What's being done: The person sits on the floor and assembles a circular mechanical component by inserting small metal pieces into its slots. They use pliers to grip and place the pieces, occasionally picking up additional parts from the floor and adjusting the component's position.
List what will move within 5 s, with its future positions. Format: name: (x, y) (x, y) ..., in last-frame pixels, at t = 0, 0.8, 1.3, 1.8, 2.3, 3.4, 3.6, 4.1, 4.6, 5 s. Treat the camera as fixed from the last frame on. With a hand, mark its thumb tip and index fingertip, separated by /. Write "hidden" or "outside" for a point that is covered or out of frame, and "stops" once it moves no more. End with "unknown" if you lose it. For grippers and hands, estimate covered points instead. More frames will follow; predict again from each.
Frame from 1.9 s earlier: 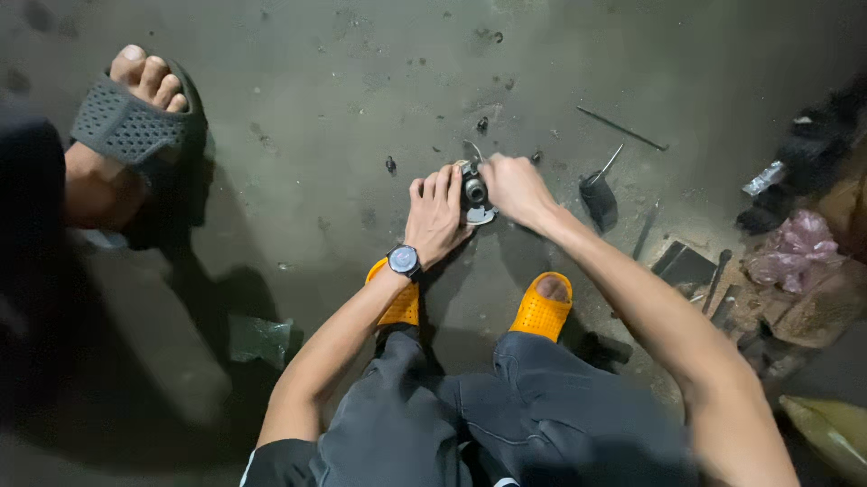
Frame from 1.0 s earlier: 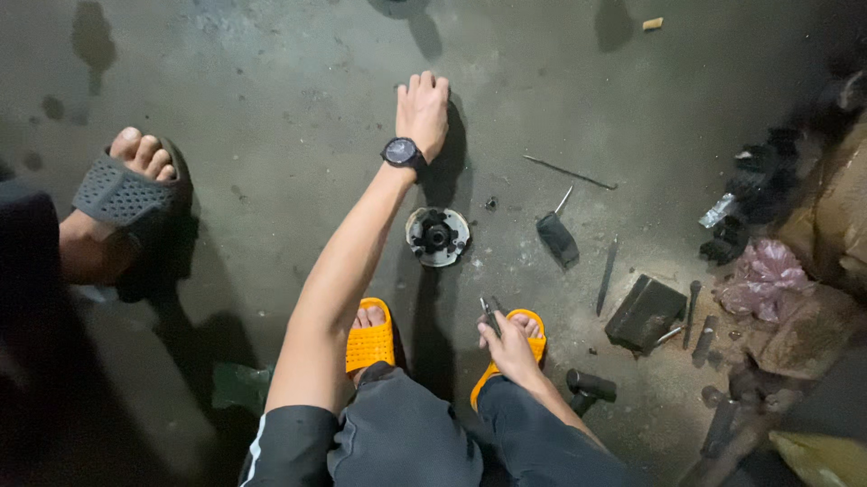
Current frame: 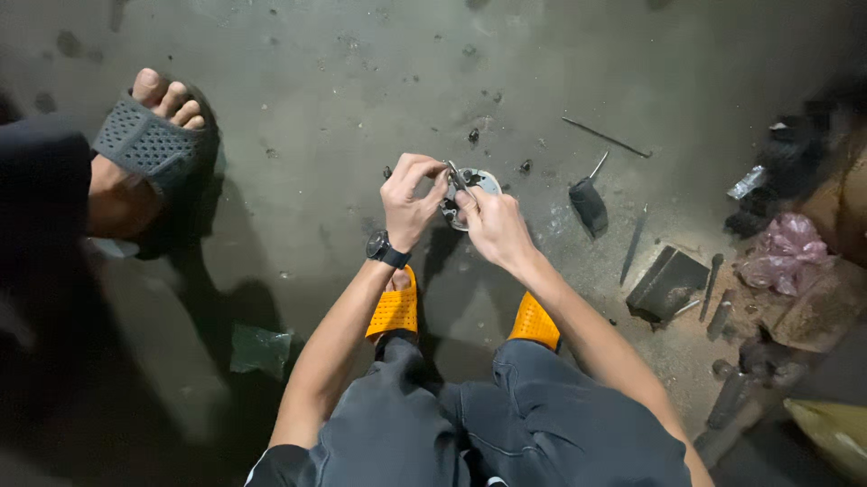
metal pliers: (458, 183) (495, 223) (533, 180) (511, 252) (535, 207) (491, 235) (503, 213) (501, 194) (496, 182) (495, 180)
tiny metal retaining clip: (448, 166) (443, 201) (440, 219) (469, 202) (506, 181) hidden hidden hidden hidden hidden
left hand: (445, 169)/(444, 167) (444, 188)/(448, 187) (435, 225)/(434, 227) (467, 161)/(466, 160) (502, 177)/(501, 183) (472, 172)/(466, 167) (471, 182)/(471, 167) stops
right hand: (460, 187)/(467, 216) (487, 237)/(484, 255) (528, 190)/(512, 206) (510, 265)/(503, 280) (527, 219)/(516, 236) (489, 255)/(485, 252) (498, 203)/(500, 198) (493, 178)/(496, 200) stops

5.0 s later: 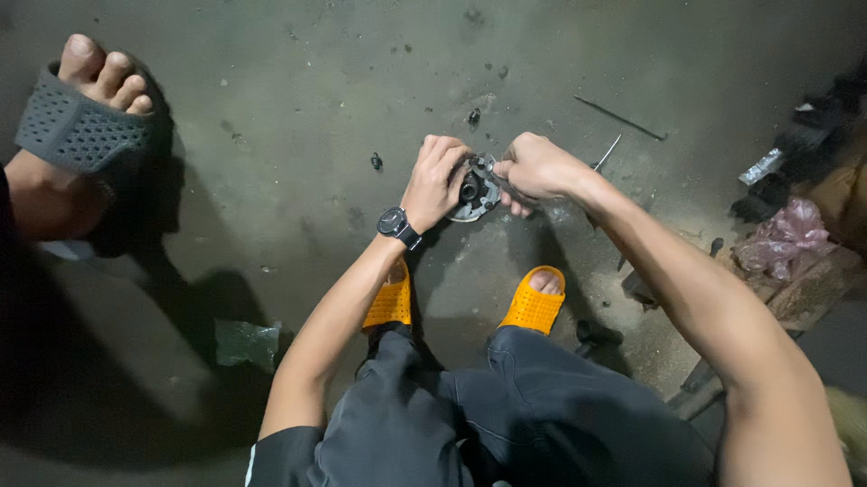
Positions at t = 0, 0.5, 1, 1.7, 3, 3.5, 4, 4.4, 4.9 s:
metal pliers: (496, 174) (492, 172) (483, 142) (550, 227) (476, 238) (469, 264) (468, 203) (504, 225) (501, 224)
small dark metal spring: (474, 116) (474, 116) (474, 116) hidden (457, 232) (467, 264) (444, 211) (470, 202) (467, 200)
left hand: (465, 166)/(471, 156) (464, 168)/(471, 156) (465, 223)/(448, 164) (460, 120)/(466, 108) (477, 250)/(476, 229) (464, 263)/(470, 253) (434, 210)/(437, 204) (459, 202)/(461, 201) (462, 199)/(460, 199)
right hand: (492, 168)/(498, 192) (496, 166)/(509, 196) (490, 148)/(494, 159) (538, 237)/(531, 243) (474, 262)/(485, 261) (465, 273)/(483, 284) (463, 207)/(455, 213) (497, 231)/(483, 237) (498, 233)/(487, 234)

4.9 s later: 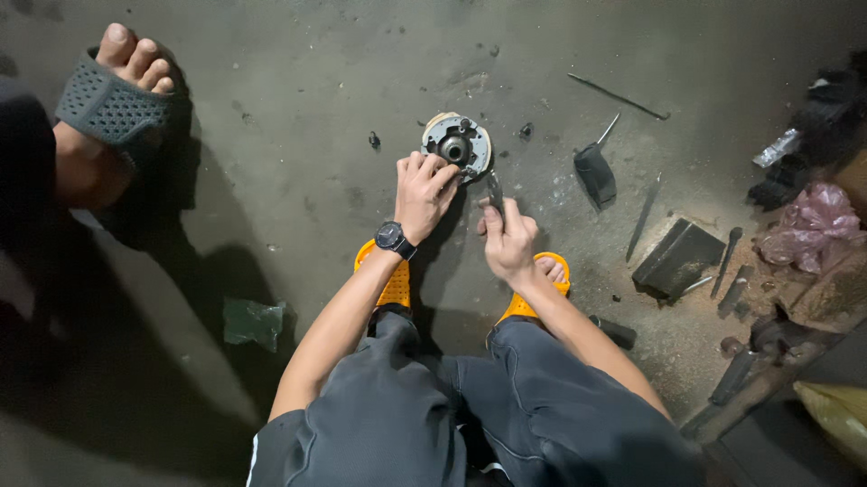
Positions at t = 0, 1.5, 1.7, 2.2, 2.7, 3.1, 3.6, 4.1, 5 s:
round metal clutch assembly: (457, 146) (454, 150) (454, 150) (454, 150) (454, 150) (454, 150) (457, 146) (461, 131) (471, 119)
metal pliers: (496, 198) (458, 219) (458, 222) (459, 216) (462, 234) (496, 213) (496, 185) (507, 200) (613, 194)
small dark metal spring: (374, 139) (416, 179) (435, 199) (443, 202) (448, 222) (430, 192) (450, 176) (471, 158) hidden
left hand: (458, 176)/(456, 175) (416, 187)/(416, 169) (437, 203)/(436, 186) (448, 212)/(450, 200) (452, 234)/(453, 215) (428, 195)/(424, 192) (430, 143)/(428, 139) (466, 162)/(465, 160) (492, 144)/(495, 136)
right hand: (493, 206)/(483, 209) (457, 224)/(457, 239) (460, 230)/(467, 246) (459, 219)/(473, 238) (452, 240)/(473, 256) (485, 218)/(480, 239) (487, 195)/(473, 212) (498, 207)/(485, 216) (582, 170)/(584, 165)

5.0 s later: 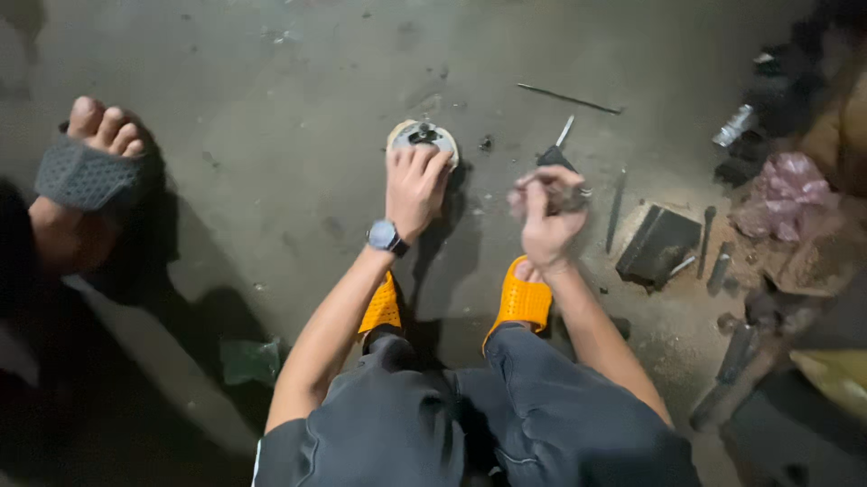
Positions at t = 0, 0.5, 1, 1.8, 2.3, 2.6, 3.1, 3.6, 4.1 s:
metal pliers: (565, 198) (513, 209) (456, 226) (456, 231) (459, 213) (456, 132) (494, 179) (484, 193) (473, 161)
small dark metal spring: (485, 143) (465, 170) (431, 204) (435, 218) (419, 200) (406, 211) (425, 186) (445, 158) hidden
left hand: (449, 163)/(450, 155) (462, 184)/(466, 171) (433, 206)/(431, 188) (445, 229)/(443, 215) (415, 199)/(410, 193) (402, 213)/(402, 210) (425, 151)/(426, 149) (442, 160)/(442, 160) (443, 164)/(442, 161)
right hand: (532, 178)/(533, 173) (506, 216)/(496, 231) (461, 235)/(468, 249) (446, 243)/(467, 251) (455, 231)/(459, 248) (456, 151)/(451, 150) (489, 189)/(480, 207) (479, 202)/(468, 215) (474, 181)/(464, 191)

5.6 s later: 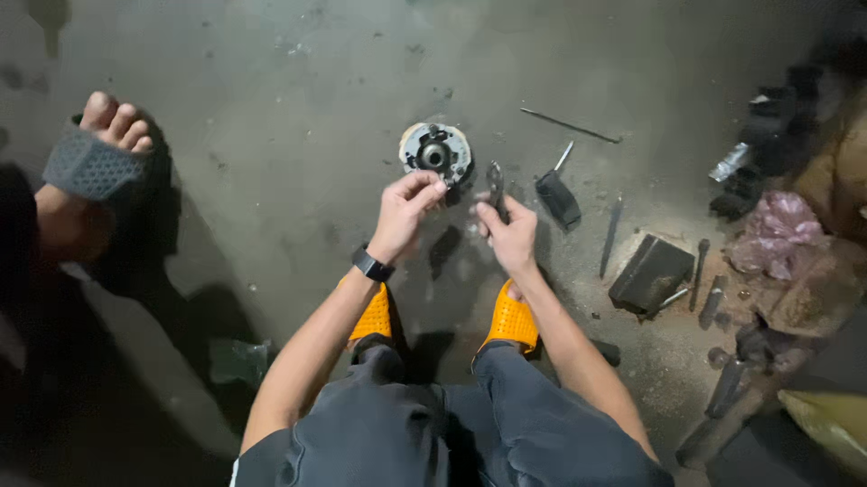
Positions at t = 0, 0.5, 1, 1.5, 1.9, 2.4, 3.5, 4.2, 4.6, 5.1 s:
round metal clutch assembly: (435, 156) (435, 156) (433, 153) (435, 151) (434, 149) (439, 155) (455, 227) (461, 225) (460, 225) (454, 237)
metal pliers: (496, 191) (472, 205) (500, 191) (476, 195) (455, 174) (496, 135) stops
thin metal hook rod: (570, 126) (570, 126) (570, 126) (570, 126) (570, 126) (553, 118) (467, 212) (446, 231) (448, 233) (442, 205)
small dark metal spring: (446, 183) (454, 221) (446, 175) hidden hidden hidden hidden hidden hidden hidden
left hand: (444, 185)/(444, 185) (446, 226)/(448, 221) (441, 179)/(439, 179) (443, 175)/(440, 175) (444, 178)/(440, 174) (447, 195)/(427, 122) (413, 229)/(412, 205) (439, 232)/(434, 207) (439, 229)/(434, 210) (443, 221)/(436, 219)
right hand: (477, 202)/(475, 207) (460, 221)/(463, 223) (486, 201)/(481, 210) (469, 209)/(462, 210) (462, 188)/(467, 202) (563, 133)/(572, 115) (477, 217)/(489, 220) (456, 252)/(451, 253) (458, 249)/(455, 249) (448, 219)/(452, 219)

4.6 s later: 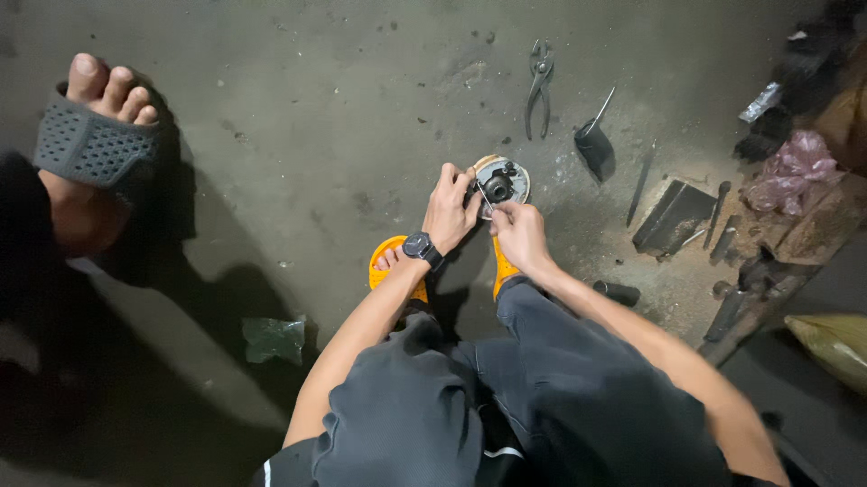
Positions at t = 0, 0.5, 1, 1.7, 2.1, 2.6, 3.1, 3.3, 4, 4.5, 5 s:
round metal clutch assembly: (499, 187) (490, 198) (511, 182) (498, 189) (496, 184) (500, 184) (489, 184) (490, 207) (503, 190) stops
thin metal hook rod: (485, 196) (480, 166) (590, 157) (515, 176) (495, 192) (488, 194) (489, 175) (497, 178) (529, 186) (509, 196) (497, 197)
left hand: (479, 193)/(474, 174) (479, 183)/(473, 181) (504, 206)/(532, 179) (480, 207)/(465, 167) (480, 189)/(477, 161) (480, 188)/(479, 165) (480, 181)/(475, 176) (466, 183)/(464, 183) (500, 232)/(475, 186) (485, 203)/(474, 165) (483, 195)/(476, 172)
right hand: (496, 212)/(492, 212) (487, 181)/(489, 181) (592, 167)/(601, 174) (519, 179)/(528, 188) (508, 205)/(503, 204) (495, 210)/(491, 205) (504, 205)/(505, 207) (477, 170)/(484, 176) (532, 191)/(538, 193) (515, 204)/(517, 204) (512, 208)/(507, 209)

